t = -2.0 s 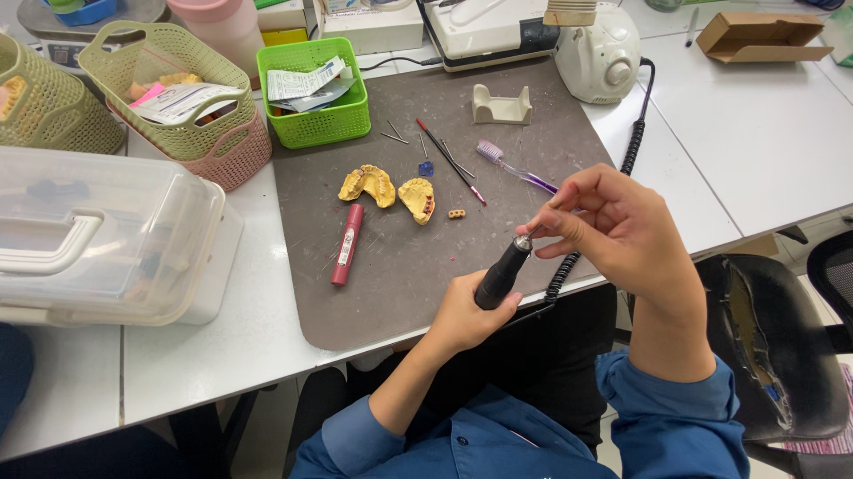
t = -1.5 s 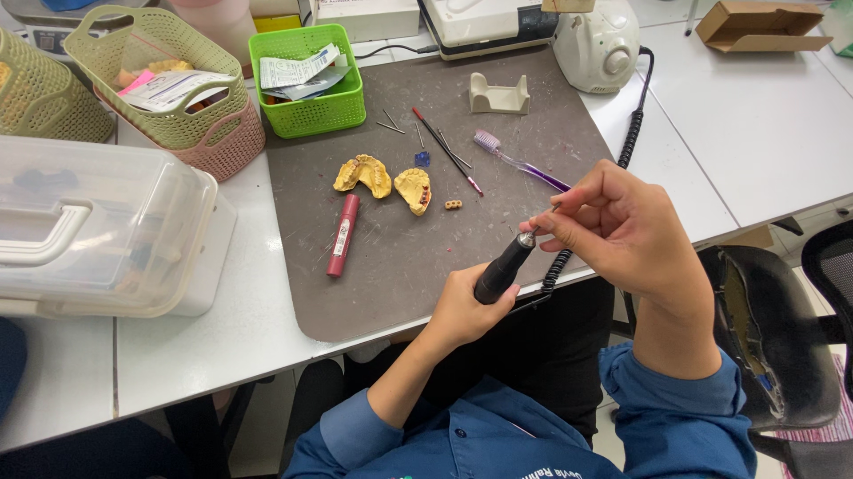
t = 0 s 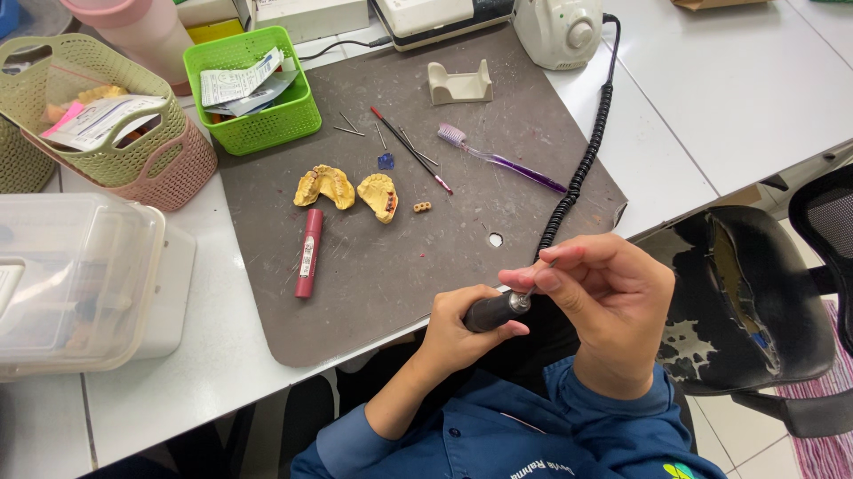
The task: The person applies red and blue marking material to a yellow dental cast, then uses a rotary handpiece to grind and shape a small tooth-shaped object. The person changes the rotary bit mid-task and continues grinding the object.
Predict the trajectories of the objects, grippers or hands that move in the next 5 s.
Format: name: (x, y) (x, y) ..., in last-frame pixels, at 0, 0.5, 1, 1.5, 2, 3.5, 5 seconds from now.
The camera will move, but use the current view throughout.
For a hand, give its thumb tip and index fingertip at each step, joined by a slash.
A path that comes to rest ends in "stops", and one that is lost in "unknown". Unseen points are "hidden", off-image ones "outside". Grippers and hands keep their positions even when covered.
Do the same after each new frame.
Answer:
black rotary handpiece: (494, 311) (488, 300) (478, 274) (474, 261) (478, 272) (483, 275) (476, 260)
thin metal bur: (529, 287) (575, 236) (515, 193) (467, 159) (427, 130) stops
thin metal bur: (348, 121) (348, 121) (348, 121) hidden hidden (498, 235) (486, 219)
left hand: (523, 332)/(508, 306) (517, 311)/(495, 304) (504, 288)/(486, 294) (501, 275)/(487, 282) (503, 274)/(489, 288) (504, 278)/(491, 287) (499, 267)/(486, 274)
right hand: (543, 267)/(550, 257) (606, 221)/(608, 212) (459, 187)/(465, 175) (342, 112)/(343, 103) (417, 82)/(411, 80) (517, 221)/(513, 208) (497, 222)/(490, 203)

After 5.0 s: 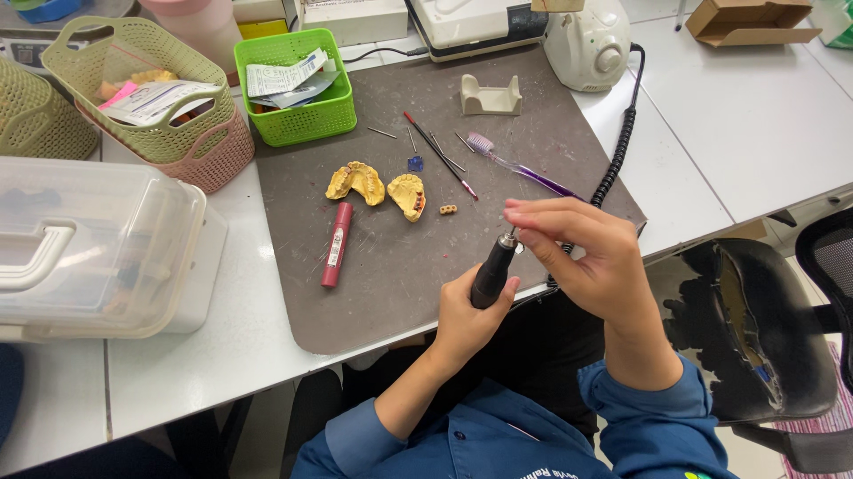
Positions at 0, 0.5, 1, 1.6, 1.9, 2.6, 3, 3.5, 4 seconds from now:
black rotary handpiece: (493, 273) (525, 286) (558, 353) (456, 263) (446, 245) (445, 245) (487, 208) (514, 210) (590, 217)
thin metal bur: (513, 230) (554, 254) (580, 325) (459, 188) (437, 165) (422, 167) (414, 143) (466, 192) (531, 181)
left hand: (515, 281)/(501, 287) (525, 308)/(518, 296) (548, 410)/(555, 389) (450, 285)/(480, 266) (440, 262)/(473, 256) (430, 258)/(469, 249) (498, 224)/(502, 189) (539, 232)/(517, 175) (416, 212)/(431, 194)
right hand: (522, 234)/(517, 215) (491, 270)/(493, 296) (553, 398)/(575, 383) (579, 91)/(603, 43) (577, 51)/(587, 34) (618, 70)/(611, 77) (510, 302)/(495, 280) (539, 218)/(504, 197) (631, 229)/(612, 205)

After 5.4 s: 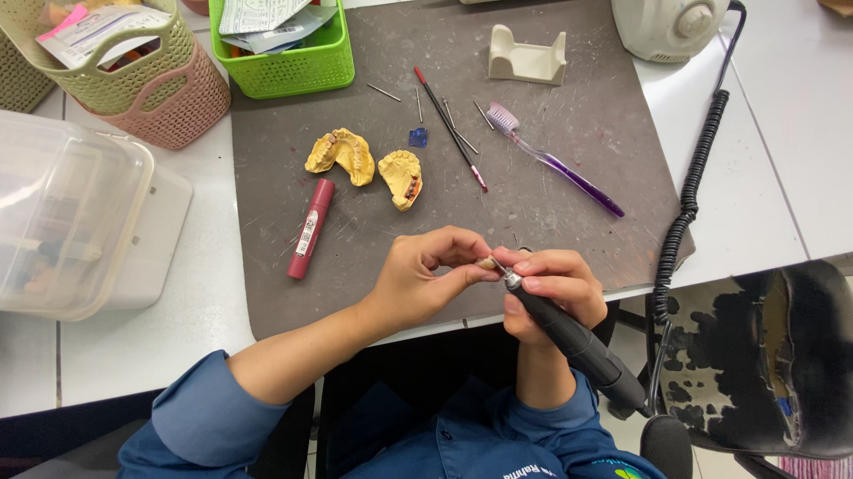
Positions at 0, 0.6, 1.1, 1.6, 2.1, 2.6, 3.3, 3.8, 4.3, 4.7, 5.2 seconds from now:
thin metal bur: (498, 266) (493, 262) (491, 267) (490, 272) (493, 265) (494, 274) (495, 264) (491, 269) (491, 272) (488, 284) (490, 281)

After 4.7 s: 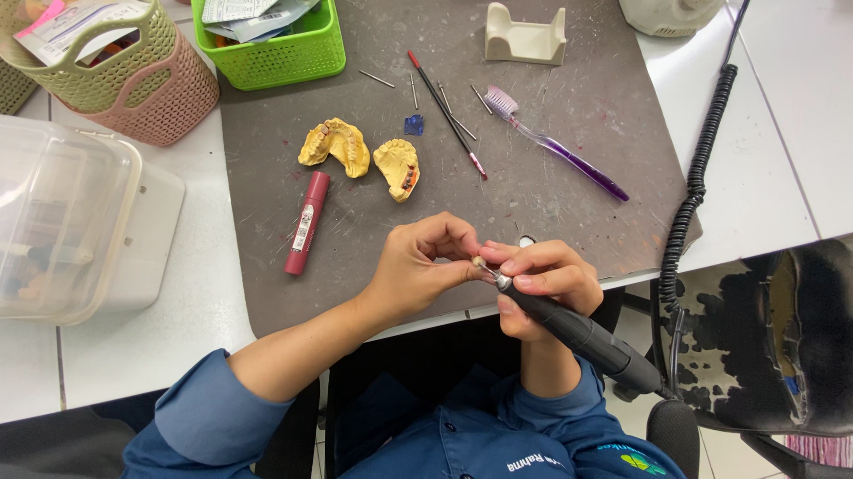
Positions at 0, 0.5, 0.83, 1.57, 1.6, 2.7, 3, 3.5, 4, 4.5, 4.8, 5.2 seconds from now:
thin metal bur: (489, 271) (491, 268) (490, 273) (486, 266) (486, 266) (503, 234) (508, 245) (500, 250) (497, 252) (499, 252) (502, 248) (505, 246)
small tooth-shaped dental bridge: (478, 262) (478, 264) (478, 265) (475, 255) (475, 255) (487, 228) (489, 243) (487, 245) (485, 244) stops
left hand: (480, 265)/(473, 252) (483, 266)/(475, 253) (481, 266)/(476, 253) (482, 258)/(473, 243) (482, 258)/(473, 243) (485, 245)/(492, 213) (487, 252)/(489, 233) (485, 251)/(484, 233) (481, 249)/(483, 232) (484, 248)/(486, 231) stops
right hand: (501, 293)/(522, 274) (502, 292)/(524, 278) (501, 291)/(524, 277) (496, 283)/(517, 271) (496, 284)/(517, 272) (511, 260)/(535, 247) (516, 271)/(543, 256) (508, 273)/(530, 261) (505, 274)/(527, 261) (508, 272)/(531, 262) (508, 270)/(533, 260) (515, 270)/(540, 256)

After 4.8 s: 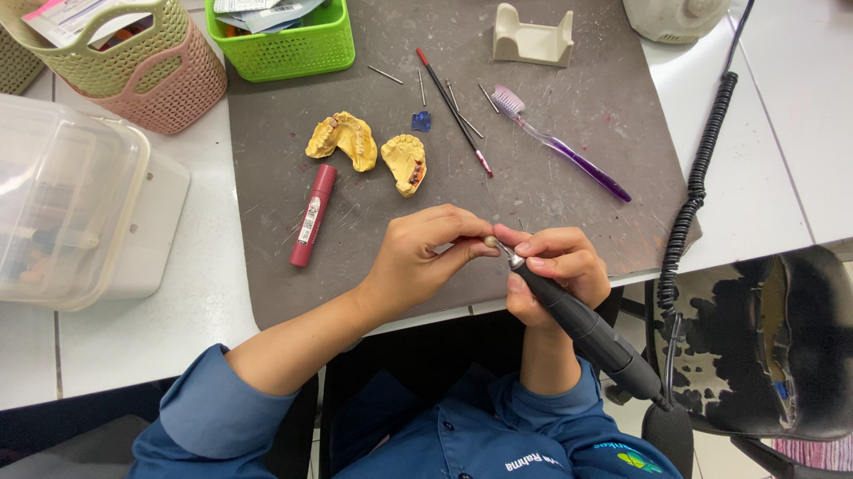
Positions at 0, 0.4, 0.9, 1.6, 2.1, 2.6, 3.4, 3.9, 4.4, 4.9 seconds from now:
left hand: (486, 247)/(488, 230) (490, 250)/(485, 234) (487, 246)/(482, 232) (485, 244)/(479, 230) (484, 244)/(480, 229) (483, 243)/(479, 229) (489, 247)/(479, 232) (491, 249)/(478, 236) (496, 256)/(483, 231) (495, 273)/(485, 245)

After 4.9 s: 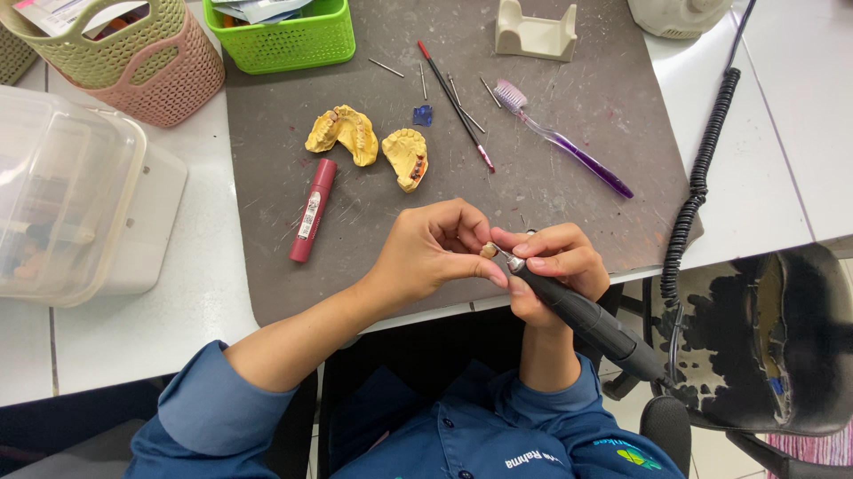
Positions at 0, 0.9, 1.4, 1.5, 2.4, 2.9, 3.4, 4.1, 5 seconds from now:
black rotary handpiece: (586, 319) (585, 320) (585, 320) (587, 319) (590, 314) (583, 315) (583, 314) (577, 317) (578, 287)
thin metal bur: (501, 251) (498, 251) (498, 251) (498, 251) (497, 246) (489, 244) (490, 242) (487, 245) (506, 206)
small tooth-shaped dental bridge: (488, 250) (485, 248) (484, 248) (484, 247) (479, 236) (476, 236) (477, 236) (476, 236) (462, 176)
left hand: (494, 271)/(484, 243) (492, 264)/(483, 241) (491, 263)/(483, 240) (491, 262)/(483, 239) (493, 247)/(469, 228) (486, 242)/(463, 230) (486, 242)/(463, 230) (485, 242)/(462, 228) (461, 187)/(465, 166)
right hand: (508, 270)/(536, 260) (506, 267)/(532, 259) (506, 267)/(531, 259) (506, 266)/(531, 256) (514, 268)/(534, 252) (502, 266)/(523, 253) (502, 264)/(522, 253) (498, 268)/(518, 256) (515, 230)/(541, 219)

